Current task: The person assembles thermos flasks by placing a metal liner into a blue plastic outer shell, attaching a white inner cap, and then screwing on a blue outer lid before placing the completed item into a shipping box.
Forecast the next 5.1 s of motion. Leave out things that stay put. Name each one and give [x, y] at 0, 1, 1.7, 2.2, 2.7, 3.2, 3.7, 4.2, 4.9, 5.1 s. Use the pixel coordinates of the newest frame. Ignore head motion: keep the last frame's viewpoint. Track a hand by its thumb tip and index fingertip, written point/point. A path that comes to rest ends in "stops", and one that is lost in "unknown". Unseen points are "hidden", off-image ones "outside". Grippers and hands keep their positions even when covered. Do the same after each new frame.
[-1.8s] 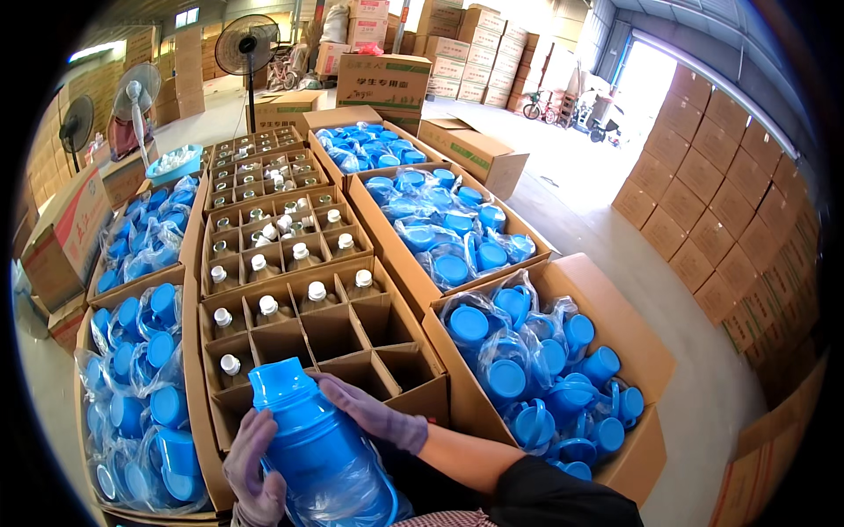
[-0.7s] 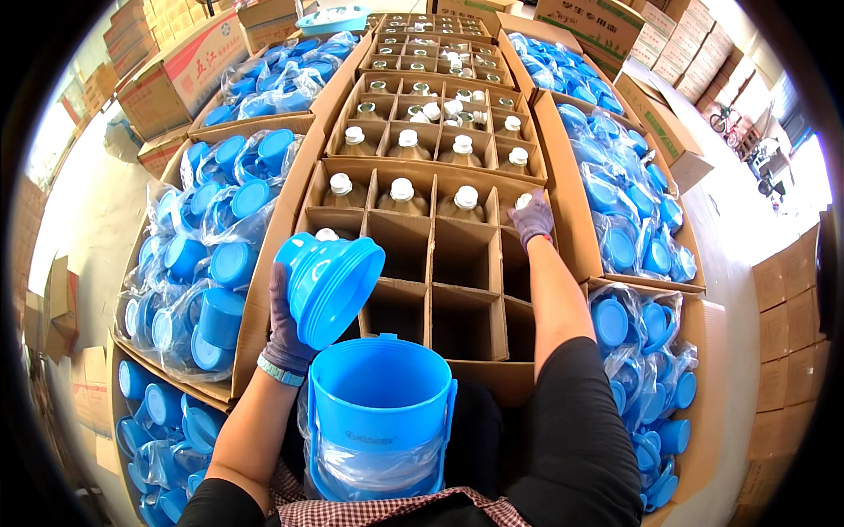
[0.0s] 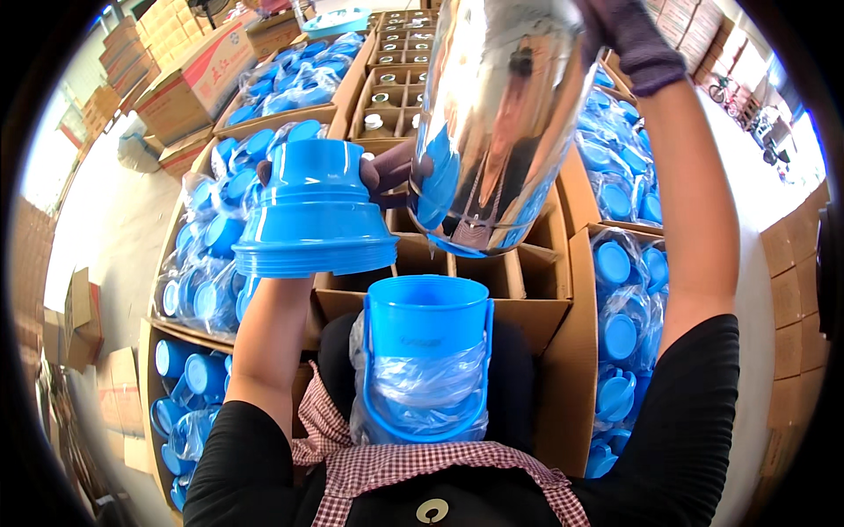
blue flask shell body with handle and plastic wrap: [426, 362] [426, 362] [424, 362] [422, 366] [412, 374] [430, 372] [433, 356] [445, 356] [448, 342] [450, 339]
blue flask shoulder top with spout: [316, 217] [435, 227] [422, 260] [426, 266] [417, 269] [433, 271] [433, 267] [437, 262] [446, 270] [453, 268]
silver flask liner with white cap: [501, 119] [441, 284] [427, 211] [422, 220] [414, 227] [433, 223] [439, 219] [445, 216] [455, 216] [452, 211]
left hand: [262, 152]/[334, 146] [405, 181]/[444, 201] [412, 235]/[418, 232] [429, 257]/[400, 241] [364, 250]/[409, 254] [374, 280]/[383, 251] [409, 221]/[453, 233] [434, 239]/[417, 242] [465, 229]/[468, 223] [477, 239]/[429, 218]
right hand: outside [516, 266]/[521, 268] [435, 236]/[429, 204] [460, 231]/[429, 206] [431, 339]/[429, 293] [496, 297]/[482, 280] [414, 278]/[426, 213] [488, 276]/[468, 235] [518, 289]/[489, 276] [502, 276]/[484, 254]

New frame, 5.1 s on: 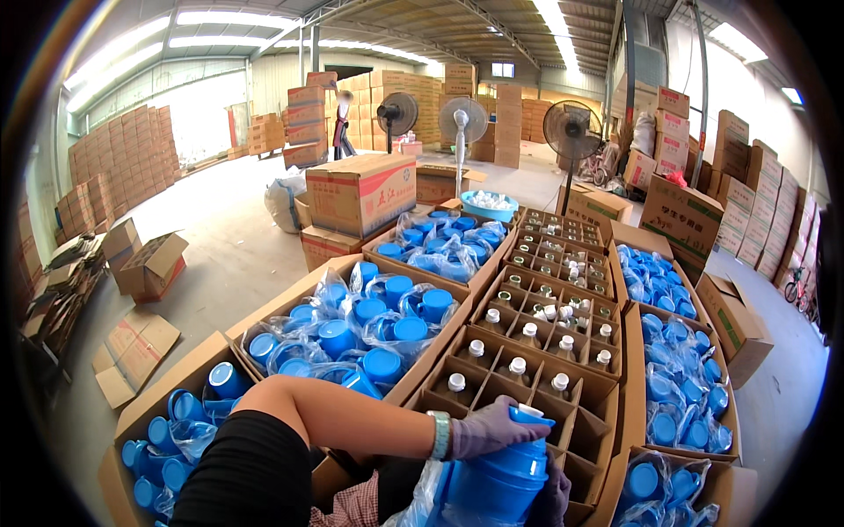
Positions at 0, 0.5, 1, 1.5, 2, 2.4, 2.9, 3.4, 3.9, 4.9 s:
blue flask shell body with handle and plastic wrap: [485, 501] [472, 503] [484, 506] [466, 526] outside outside outside outside outside [439, 482]
blue flask shoulder top with spout: [514, 451] [507, 444] [512, 442] [519, 445] [499, 518] outside outside outside [523, 519] [335, 364]
silver flask liner with white cap: [530, 411] [525, 413] [526, 408] [532, 414] [561, 495] hidden hidden hidden hidden hidden
left hand: [542, 434]/[512, 410] [464, 420]/[488, 437] [491, 499]/[504, 463] [494, 454]/[511, 460] [450, 464]/[478, 427] outside/[462, 502] outside/[478, 494] outside/[492, 498] outside/[499, 489] [302, 406]/[356, 402]
right hand: [548, 467]/[541, 448] [492, 500]/[513, 468] [542, 462]/[531, 464] [439, 461]/[447, 453] [493, 522]/[511, 477] outside outside [540, 501]/[557, 469] [540, 490]/[553, 466] outside

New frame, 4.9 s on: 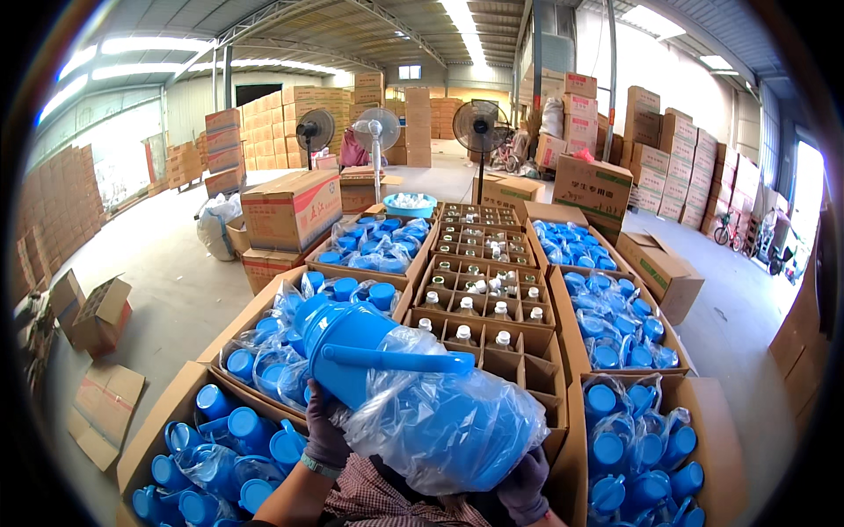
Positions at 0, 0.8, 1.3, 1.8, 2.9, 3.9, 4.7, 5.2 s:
blue flask shell body with handle and plastic wrap: [435, 408] [457, 425] [419, 434] [443, 469] [690, 397] [651, 432] [652, 417] [652, 417]
blue flask shoulder top with spout: [332, 336] [362, 343] [357, 351] [473, 492] [715, 428] [668, 409] [662, 402] [662, 402]
silver flask liner with white cap: hidden hidden [331, 317] [493, 500] [717, 441] [674, 406] [669, 398] [669, 398]
left hand: [310, 381]/[350, 370] [331, 384]/[380, 381] [310, 391]/[340, 403] [398, 462]/[412, 438] [584, 494]/[617, 478] [389, 406]/[399, 381] [406, 398]/[418, 377] [392, 404]/[404, 380]
right hand: [499, 453]/[506, 445] [533, 441]/[512, 429] [546, 454]/[543, 442] [508, 498]/[506, 442] [703, 444]/[727, 418] [672, 392]/[673, 386] [633, 417]/[640, 382] [659, 421]/[656, 424]

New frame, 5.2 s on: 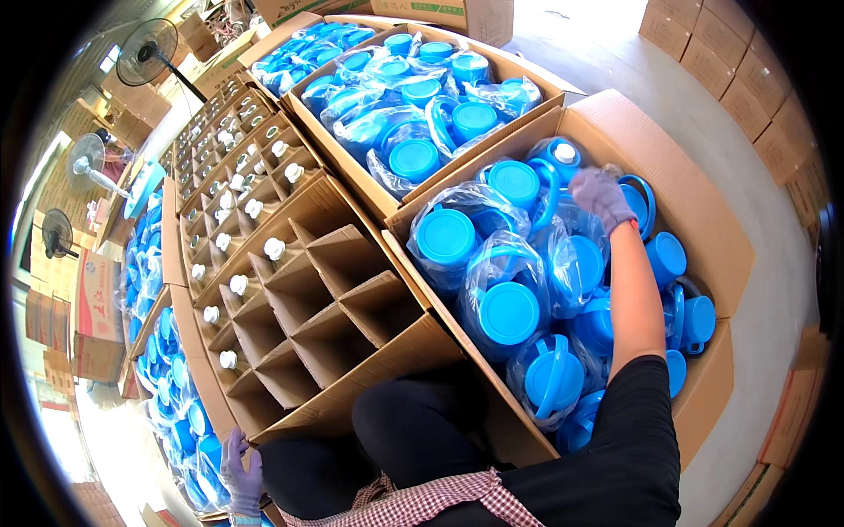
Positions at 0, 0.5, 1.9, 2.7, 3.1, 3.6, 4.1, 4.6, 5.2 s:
blue flask shell body with handle and plastic wrap: [512, 215] [512, 215] [236, 431] [342, 487] [334, 461] outside outside outside [359, 475]
blue flask shoulder top with spout: hidden hidden hidden [269, 518] [264, 445] outside outside outside [277, 482]
blue cup lid with handle: [512, 184] [512, 184] outside [273, 447] [224, 389] [195, 512] outside outside [223, 433]
right hand: [571, 189]/[569, 192] [533, 161]/[545, 164] unknown

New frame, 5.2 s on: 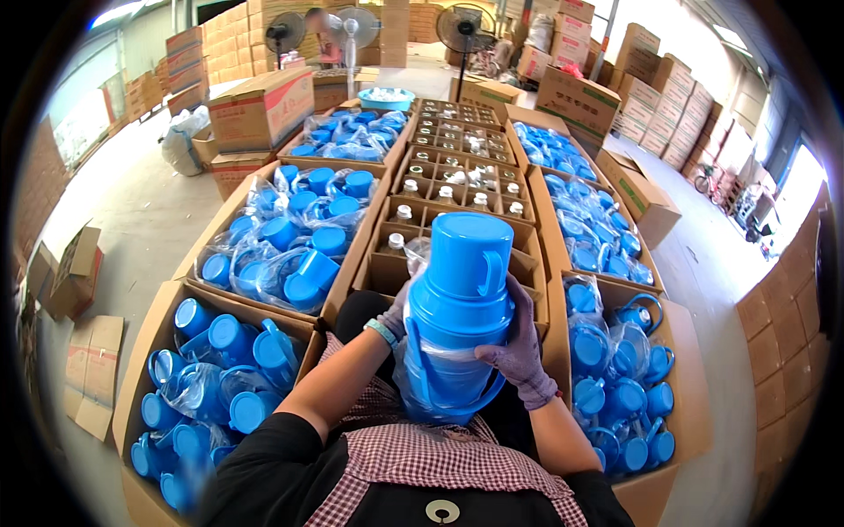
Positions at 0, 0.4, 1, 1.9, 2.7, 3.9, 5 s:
blue flask shell body with handle and plastic wrap: [448, 369] [453, 364] [454, 350] [427, 336] [448, 339] [449, 330] [438, 345]
blue flask shoulder top with spout: [459, 306] [470, 300] [475, 296] [447, 259] [459, 265] [455, 257] [460, 268]
blue cup lid with handle: [470, 254] [486, 259] [491, 252] [611, 276] [640, 317] stops
left hand: [426, 273]/[446, 278] [343, 253]/[337, 230] [460, 273]/[486, 250] [426, 242]/[434, 249] [448, 249]/[467, 260] [423, 269]/[444, 255] [378, 251]/[395, 246]
right hand: [474, 360]/[508, 281] [487, 340]/[516, 289] [487, 274]/[525, 234] [623, 295]/[623, 295] [583, 280]/[588, 266] [505, 283]/[485, 271] [485, 298]/[484, 285]

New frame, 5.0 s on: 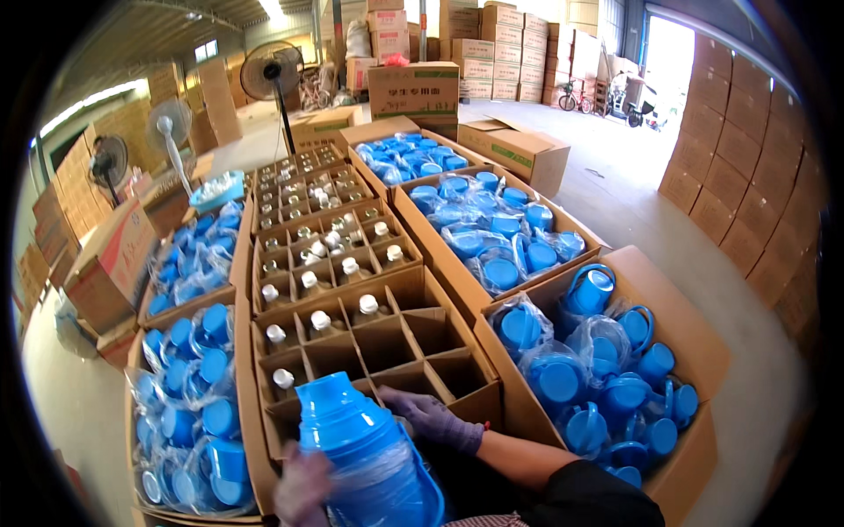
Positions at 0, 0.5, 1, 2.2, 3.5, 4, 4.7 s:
blue flask shell body with handle and plastic wrap: [376, 490] [376, 464] [374, 486] [372, 489] [372, 489] [365, 493] [375, 497]
blue flask shoulder top with spout: [336, 411] [335, 417] [318, 409] [260, 414] [314, 384] [317, 415] [331, 417]
silver flask liner with white cap: [369, 310] [369, 310] [369, 310] [338, 305] [335, 435] [306, 378] [314, 386]
left hand: [239, 462]/[254, 431] [337, 462]/[310, 420] [320, 491]/[306, 437] [216, 420]/[241, 392] [274, 364]/[309, 359] [285, 400]/[322, 382] [342, 422]/[303, 402]
right hand: [387, 421]/[378, 399] [366, 398]/[347, 385] [361, 418]/[342, 401] [330, 296]/[334, 270] [352, 408]/[346, 401] [301, 394]/[293, 367] [364, 403]/[330, 369]

